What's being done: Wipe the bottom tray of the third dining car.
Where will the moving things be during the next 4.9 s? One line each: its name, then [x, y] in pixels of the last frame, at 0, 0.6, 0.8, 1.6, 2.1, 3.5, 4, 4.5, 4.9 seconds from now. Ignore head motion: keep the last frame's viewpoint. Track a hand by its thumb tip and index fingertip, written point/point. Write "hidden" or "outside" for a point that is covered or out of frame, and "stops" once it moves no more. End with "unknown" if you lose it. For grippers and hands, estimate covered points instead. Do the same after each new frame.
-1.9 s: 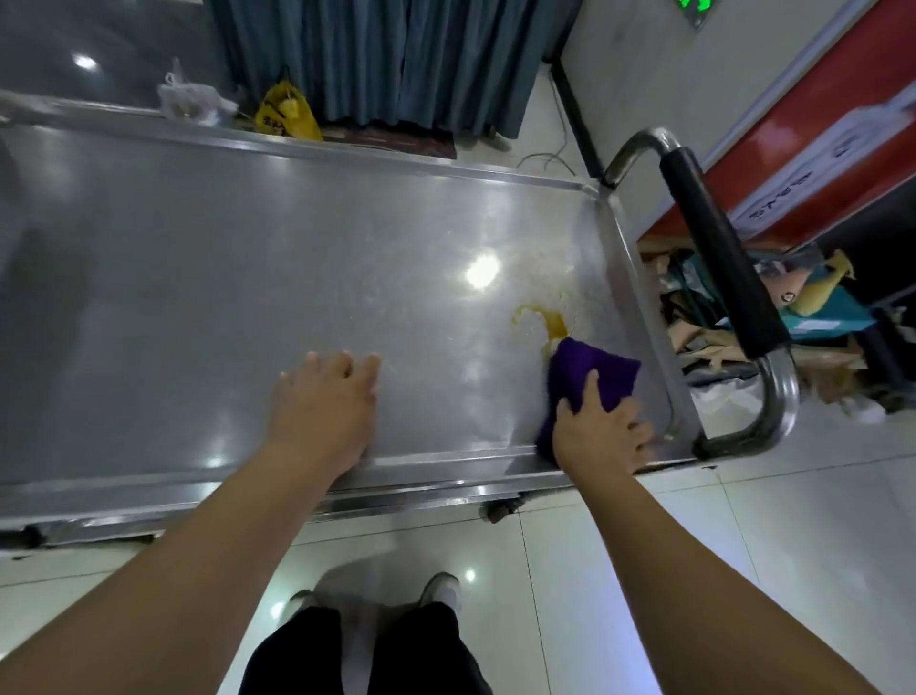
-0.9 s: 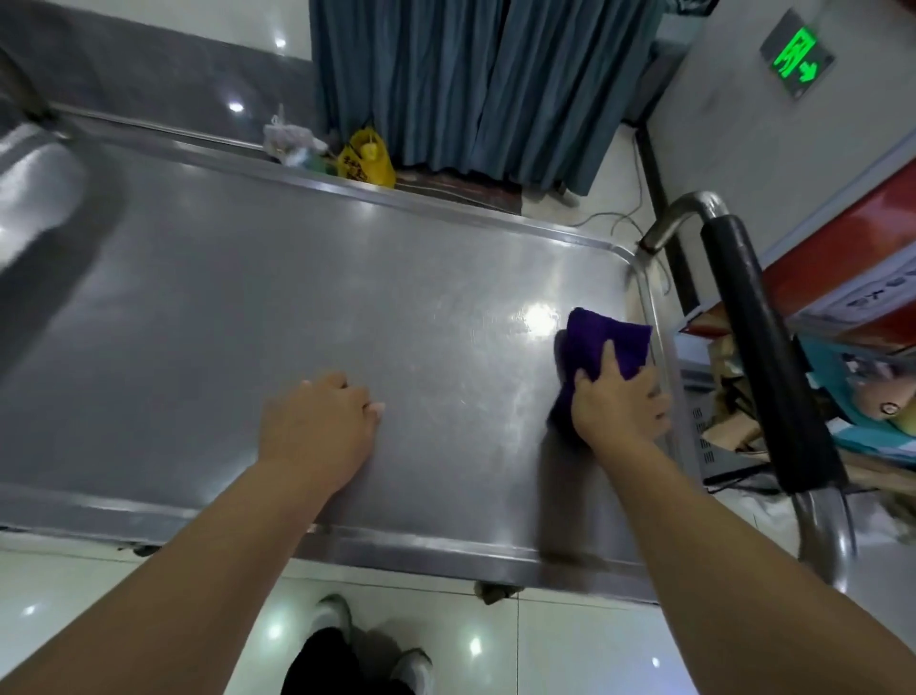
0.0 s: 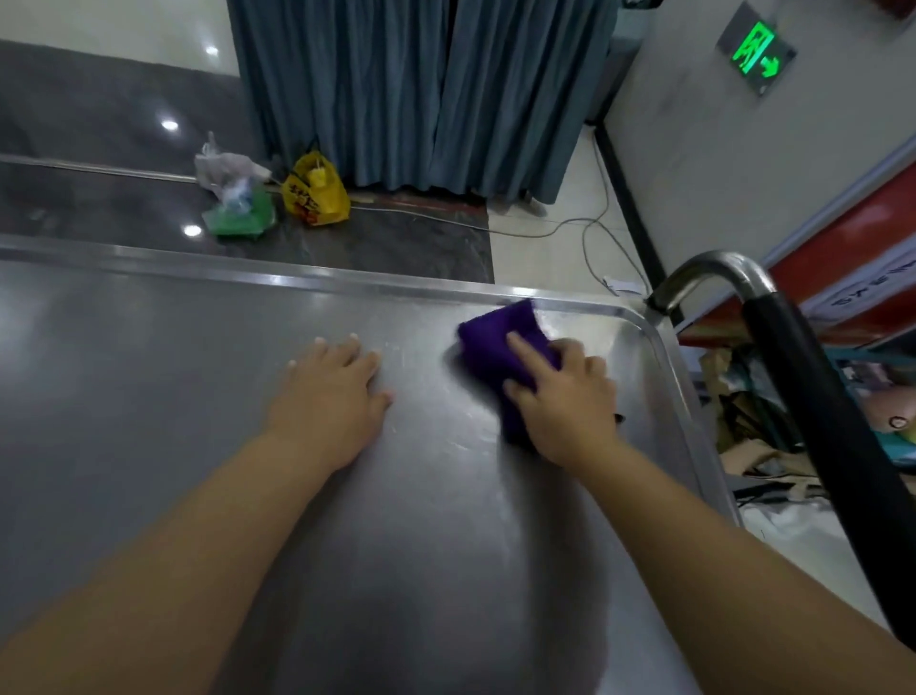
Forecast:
purple cleaning cloth: [512, 361] [568, 309] [556, 339] [659, 418] [647, 550] outside outside outside outside
left hand: [389, 386]/[375, 347] [391, 386]/[376, 353] [417, 380]/[381, 365] [511, 438]/[498, 385] [527, 553]/[519, 481] outside outside outside outside
right hand: [512, 373]/[520, 325] [555, 315]/[581, 285] [543, 353]/[559, 308] [634, 427]/[671, 388] [628, 576]/[662, 515] outside outside outside outside

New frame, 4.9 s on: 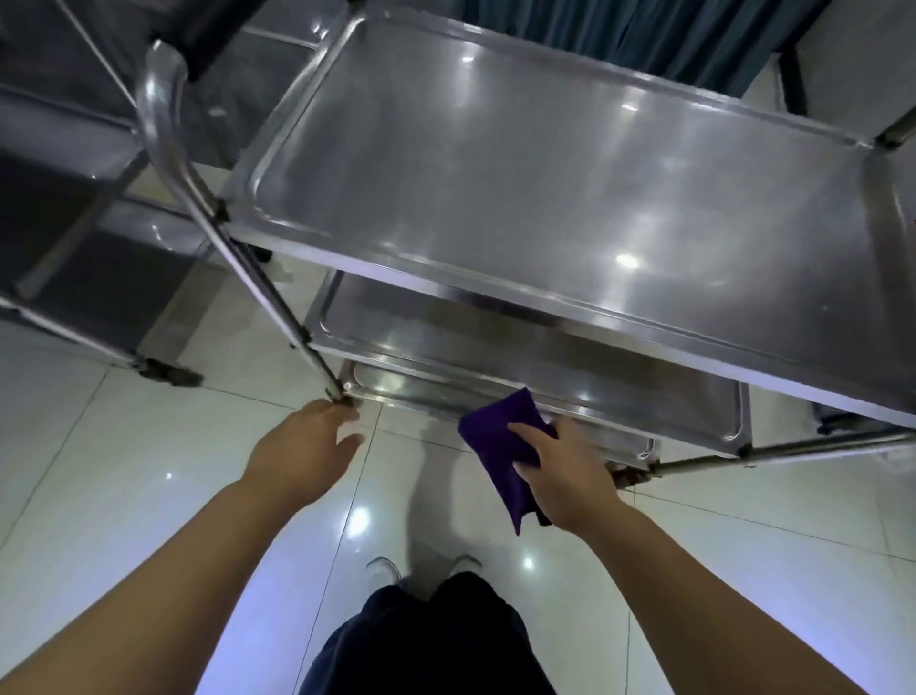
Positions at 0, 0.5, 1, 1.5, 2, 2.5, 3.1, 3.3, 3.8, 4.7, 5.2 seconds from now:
purple cleaning cloth: [510, 450] [468, 352] [377, 341] [362, 306] [352, 286] [365, 281] [412, 315] [474, 291] [476, 280] [544, 318] [524, 344]
left hand: [360, 426]/[357, 404] [322, 394]/[311, 372] [306, 327]/[269, 295] [298, 324]/[258, 299] [294, 331]/[252, 316] [292, 333]/[252, 308] [360, 345]/[358, 332] [361, 343]/[362, 342] [369, 338]/[370, 333] [420, 341]/[420, 336] [417, 342]/[419, 339]
right hand: [512, 452]/[510, 415] [468, 355]/[474, 326] [370, 347]/[377, 324] [364, 310]/[354, 290] [359, 288]/[347, 267] [372, 285]/[359, 263] [419, 324]/[408, 300] [456, 298]/[468, 275] [460, 287]/[470, 264] [533, 328]/[547, 306] [521, 353]/[530, 330]

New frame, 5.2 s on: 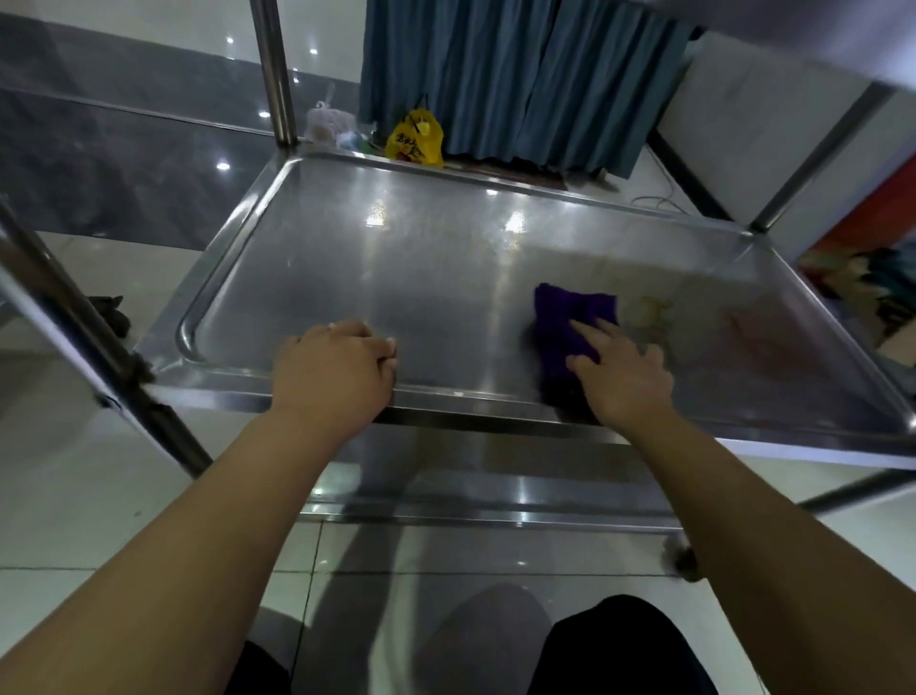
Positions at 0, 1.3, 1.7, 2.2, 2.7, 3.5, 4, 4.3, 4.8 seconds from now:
purple cleaning cloth: [574, 337] [545, 324] [638, 286] [652, 287] [705, 325] [794, 376] [760, 360] [796, 318] [809, 317]
left hand: [391, 353]/[390, 353] [473, 341]/[443, 341] [542, 348]/[525, 329] [543, 352]/[526, 349] [573, 350]/[541, 350] [681, 365]/[651, 360] [676, 364]/[644, 357] [677, 361]/[650, 354] [672, 368]/[649, 351]
right hand: [574, 350]/[575, 312] [542, 350]/[539, 307] [615, 294]/[627, 268] [636, 297]/[638, 270] [689, 339]/[699, 305] [812, 393]/[803, 354] [774, 376]/[766, 335] [773, 329]/[778, 309] [799, 333]/[803, 315]

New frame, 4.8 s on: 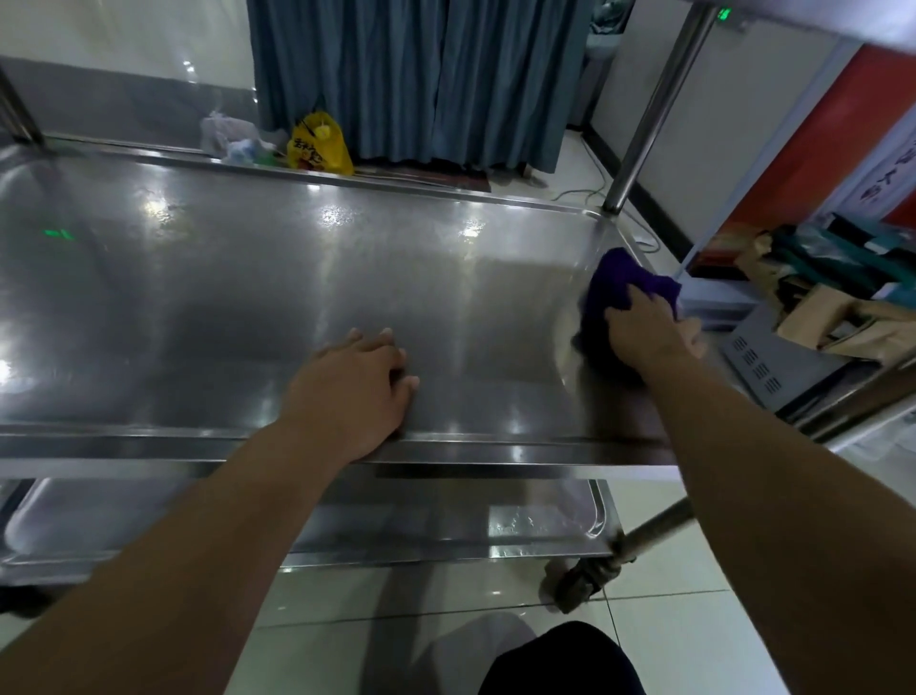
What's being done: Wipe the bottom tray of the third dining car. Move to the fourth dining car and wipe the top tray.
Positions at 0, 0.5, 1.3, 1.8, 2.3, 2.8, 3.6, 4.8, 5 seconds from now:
purple cleaning cloth: [624, 301] [631, 332] [523, 388] [530, 510] hidden hidden hidden outside outside
left hand: [413, 374]/[405, 354] [411, 381]/[408, 349] [359, 449]/[355, 387] [333, 511]/[330, 447] unknown
right hand: [610, 320]/[622, 299] [626, 350]/[636, 317] [496, 412]/[534, 373] [566, 537]/[543, 547] unknown

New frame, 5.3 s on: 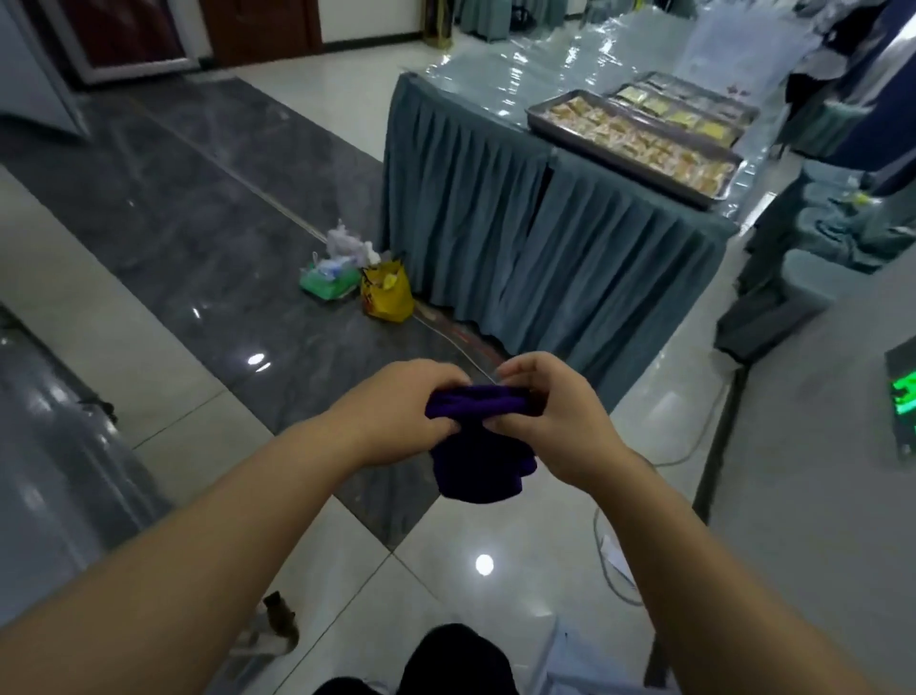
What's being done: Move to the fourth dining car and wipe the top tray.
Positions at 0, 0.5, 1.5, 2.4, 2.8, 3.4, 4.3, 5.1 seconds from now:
purple cleaning cloth: [481, 441] [405, 278] [118, 339] [122, 565] [191, 595] outside [35, 619] [111, 592]
left hand: [463, 426]/[482, 387] [379, 264]/[387, 248] [117, 414]/[108, 424] [205, 598]/[200, 667] [204, 632]/[196, 661] [206, 630]/[203, 668] [206, 625]/[203, 665] [167, 594]/[168, 604]
right hand: [483, 423]/[496, 374] [402, 284]/[395, 263] [108, 345]/[75, 354] [127, 558]/[85, 585] [209, 581]/[168, 629] outside [45, 628]/outside [123, 574]/[78, 615]

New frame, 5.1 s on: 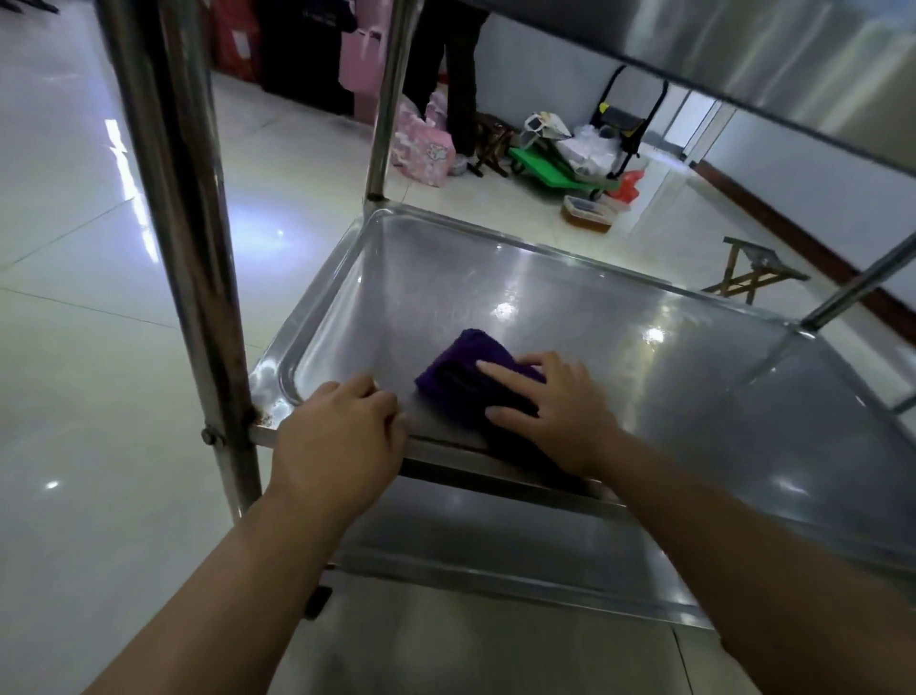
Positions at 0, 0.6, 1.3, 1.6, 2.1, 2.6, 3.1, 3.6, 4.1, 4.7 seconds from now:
purple cleaning cloth: [479, 387] [532, 347] [631, 406] [698, 422] [666, 395] [754, 440] [811, 460] [816, 421] [854, 446] [868, 481]
left hand: [407, 404]/[399, 411] [409, 405]/[397, 418] [520, 415]/[496, 417] [584, 433]/[564, 426] [597, 446]/[571, 444] [595, 448]/[574, 453] [714, 469]/[683, 457] [716, 467]/[668, 459] [721, 469]/[673, 457] [802, 482]/[750, 471]
right hand: [490, 404]/[483, 353] [532, 348]/[532, 317] [611, 400]/[621, 364] [705, 421]/[703, 386] [674, 396]/[672, 363] [759, 440]/[760, 403] [818, 462]/[825, 430] [815, 415]/[824, 394] [850, 443]/[862, 420] [857, 487]/[868, 457]

